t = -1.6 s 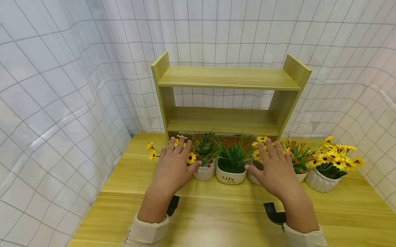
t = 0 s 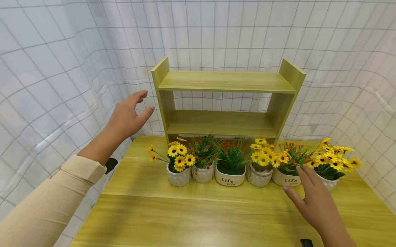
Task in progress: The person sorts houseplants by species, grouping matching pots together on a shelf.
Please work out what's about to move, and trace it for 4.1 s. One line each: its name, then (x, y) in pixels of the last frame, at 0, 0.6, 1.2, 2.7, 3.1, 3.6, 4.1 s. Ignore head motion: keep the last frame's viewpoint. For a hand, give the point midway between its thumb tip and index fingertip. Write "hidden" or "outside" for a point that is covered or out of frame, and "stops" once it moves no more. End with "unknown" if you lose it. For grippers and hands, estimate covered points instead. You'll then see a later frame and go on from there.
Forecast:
left hand: (146, 101) (153, 98) (161, 100) (159, 103) stops
right hand: (283, 176) (265, 181) (261, 172) (255, 168) stops

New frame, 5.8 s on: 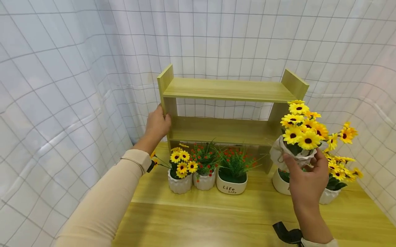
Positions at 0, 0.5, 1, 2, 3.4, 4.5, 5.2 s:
yellow sunflowers in white ribbed pot with twine bow: (298, 141) (312, 119) (321, 96) (290, 73) (279, 65) stops
right hand: (291, 150) (304, 129) (311, 105) (283, 82) (276, 72) (336, 144) (349, 190)

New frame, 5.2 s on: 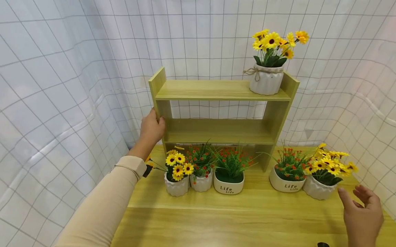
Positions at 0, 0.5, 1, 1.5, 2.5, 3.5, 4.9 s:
large bunch of yellow sunflowers in white ribbed pot: (325, 174) (325, 174) (325, 174) (326, 173) (332, 176) (334, 154) (276, 92)
right hand: (345, 185) (326, 187) (320, 184) (319, 181) (324, 181) (322, 160) (267, 101)

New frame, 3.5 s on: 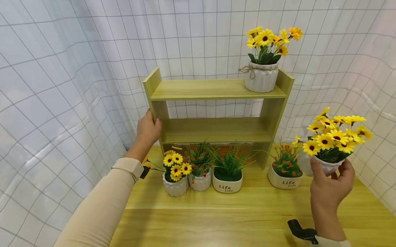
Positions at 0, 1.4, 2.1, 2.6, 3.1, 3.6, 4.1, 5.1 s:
large bunch of yellow sunflowers in white ribbed pot: (328, 150) (268, 90) (236, 73) (228, 65) (226, 60) stops
right hand: (318, 156) (262, 98) (232, 83) (225, 74) (222, 70) (222, 67) (222, 77) (193, 169)

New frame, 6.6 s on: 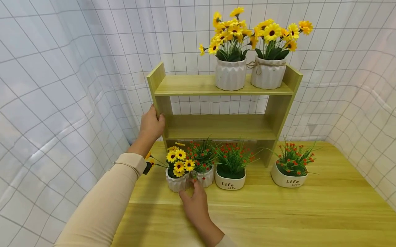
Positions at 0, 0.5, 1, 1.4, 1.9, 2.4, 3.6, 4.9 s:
small bunch of yellow sunflowers in white ribbed pot: (178, 169) (178, 170) (178, 169) (176, 167) (177, 168) (178, 167) (208, 94) (190, 62)
right hand: (178, 184) (177, 176) (174, 173) (172, 171) (171, 171) (174, 169) (202, 104) (186, 70)

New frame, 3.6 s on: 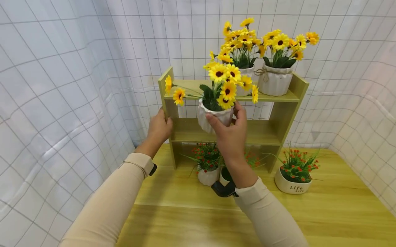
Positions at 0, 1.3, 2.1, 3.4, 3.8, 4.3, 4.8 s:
small bunch of yellow sunflowers in white ribbed pot: (217, 99) (200, 68) (195, 63) stops
right hand: (212, 108) (197, 75) (191, 72) (250, 133) (256, 161) (278, 178) (302, 181)

